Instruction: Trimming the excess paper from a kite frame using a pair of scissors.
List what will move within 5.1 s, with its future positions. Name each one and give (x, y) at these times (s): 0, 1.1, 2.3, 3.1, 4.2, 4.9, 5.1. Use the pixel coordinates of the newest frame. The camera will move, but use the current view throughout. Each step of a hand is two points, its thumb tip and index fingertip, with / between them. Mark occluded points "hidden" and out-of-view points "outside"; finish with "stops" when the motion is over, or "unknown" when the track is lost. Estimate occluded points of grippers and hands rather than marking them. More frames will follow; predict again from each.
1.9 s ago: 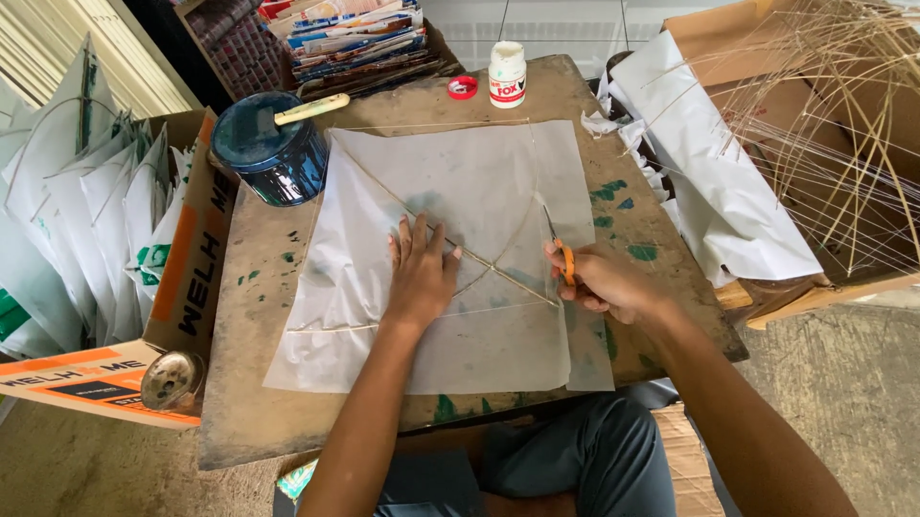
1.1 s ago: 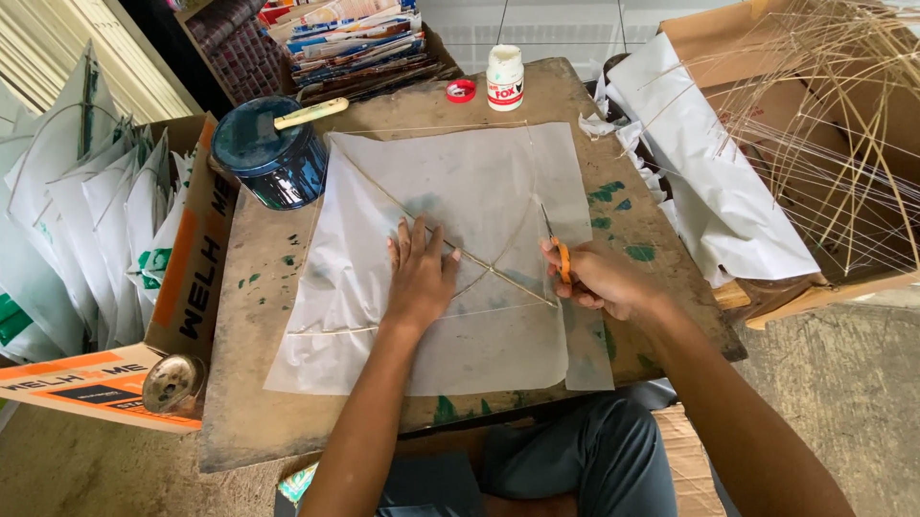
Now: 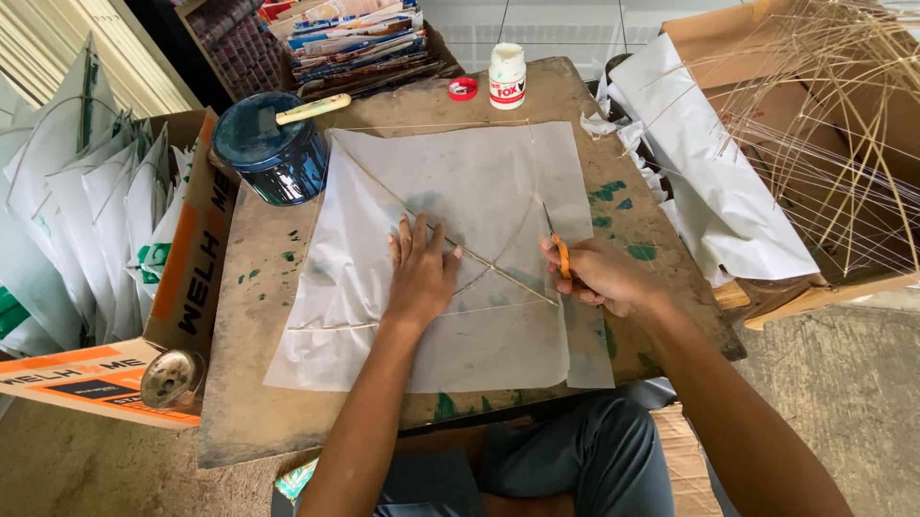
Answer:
orange-handled scissors: (556, 243) (555, 241) (555, 235) (552, 232) (552, 226) stops
left hand: (457, 250)/(441, 228) (457, 250)/(441, 229) (459, 252)/(442, 230) (458, 253)/(442, 230) (459, 253)/(443, 231) (476, 211)/(462, 190) (485, 207)/(471, 188)
right hand: (542, 245)/(551, 269) (539, 238)/(549, 265) (538, 233)/(548, 260) (534, 233)/(544, 257) stops

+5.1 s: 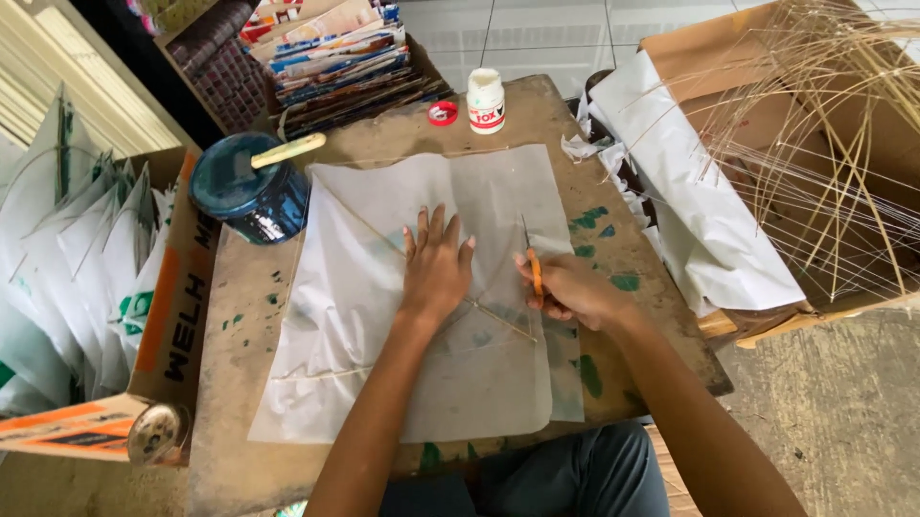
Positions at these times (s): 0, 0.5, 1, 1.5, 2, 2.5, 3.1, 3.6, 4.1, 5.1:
orange-handled scissors: (532, 258) (534, 254) (535, 253) (534, 254) (534, 248) (532, 248) (534, 246) (534, 239) (534, 239) (535, 231)
right hand: (516, 261)/(527, 284) (517, 254)/(525, 281) (518, 251)/(527, 282) (516, 254)/(528, 281) (516, 247)/(527, 276) (516, 246)/(525, 276) (518, 247)/(527, 271) (518, 238)/(527, 265) (517, 239)/(527, 265) (518, 229)/(528, 256)

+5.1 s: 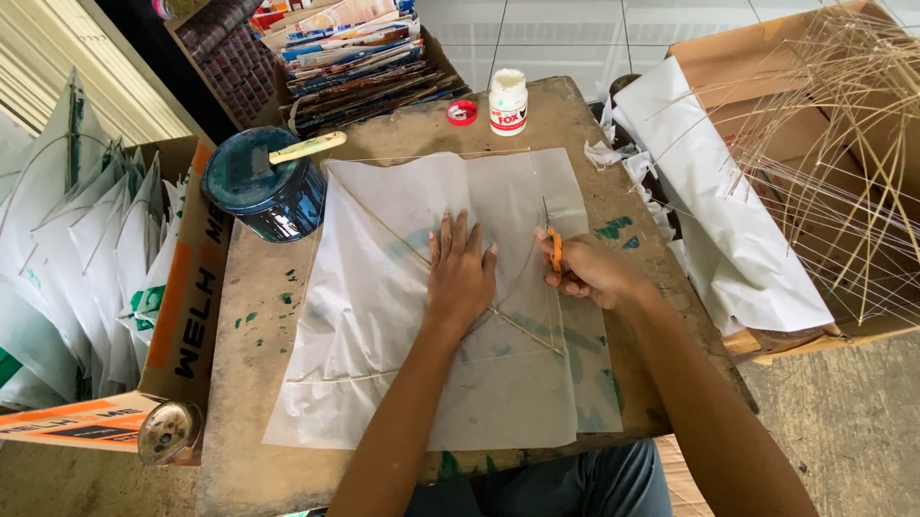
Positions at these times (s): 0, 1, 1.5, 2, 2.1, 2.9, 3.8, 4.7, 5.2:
orange-handled scissors: (553, 238) (552, 232) (551, 231) (551, 230) (551, 228) (552, 224) stops
right hand: (536, 236)/(544, 263) (535, 232)/(542, 256) (536, 229)/(546, 252) (535, 231)/(546, 253) (536, 230)/(546, 252) (538, 221)/(547, 245) stops

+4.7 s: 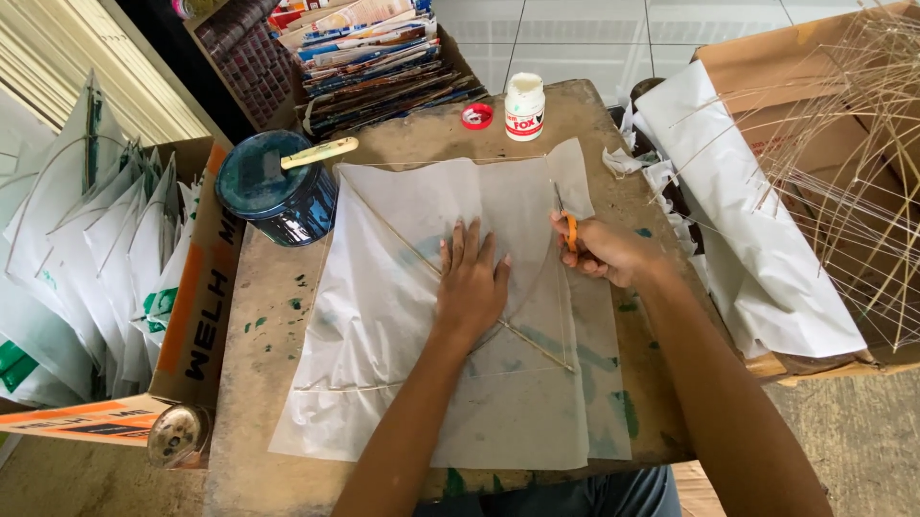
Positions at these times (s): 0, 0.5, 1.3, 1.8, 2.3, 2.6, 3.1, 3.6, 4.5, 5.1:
orange-handled scissors: (566, 221) (566, 227) (571, 269) (576, 271) (574, 269) (575, 267) (574, 268) (575, 266) (572, 258) (575, 255)
white paper kite with bamboo frame: (447, 309) (444, 309) (438, 356) stops
left hand: (507, 260)/(492, 236) (507, 261)/(492, 236) (515, 309)/(497, 278) (528, 277)/(510, 249) stops
right hand: (550, 220)/(561, 245) (550, 227)/(561, 252) (553, 268)/(564, 296) (559, 269)/(568, 298) (559, 270)/(568, 298) (559, 270)/(568, 296) (555, 268)/(566, 295) (558, 267)/(567, 295) (556, 259)/(566, 285) (556, 254)/(568, 282)

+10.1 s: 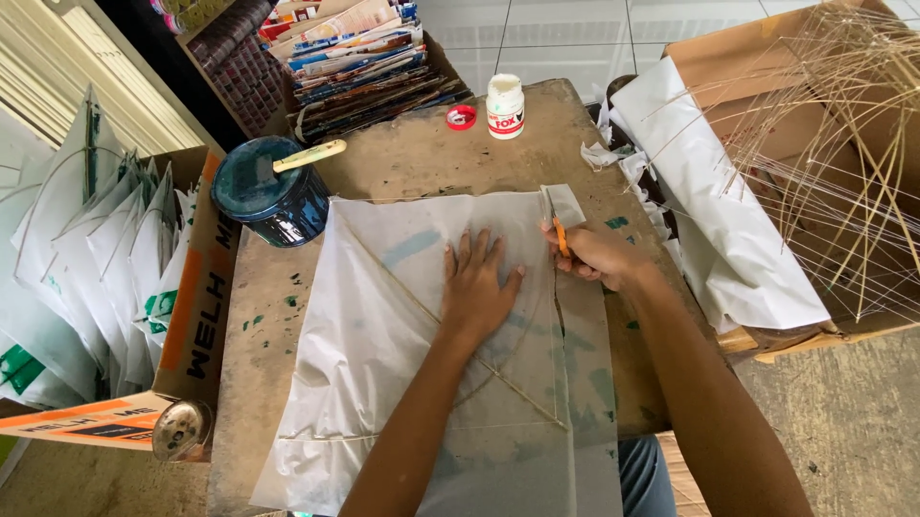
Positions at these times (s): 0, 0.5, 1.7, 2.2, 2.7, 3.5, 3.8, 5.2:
orange-handled scissors: (558, 230) (562, 224) (556, 223) (553, 220) (554, 219) (551, 214) (553, 213) (557, 207)
left hand: (521, 265)/(501, 239) (521, 265)/(501, 239) (518, 247)/(498, 223) (517, 242)/(500, 219) stops
right hand: (541, 231)/(553, 252) (547, 217)/(557, 244) (542, 220)/(554, 244) (539, 222)/(552, 246) (536, 221)/(550, 246) (537, 219)/(550, 240) (539, 214)/(550, 238) (542, 198)/(550, 227)

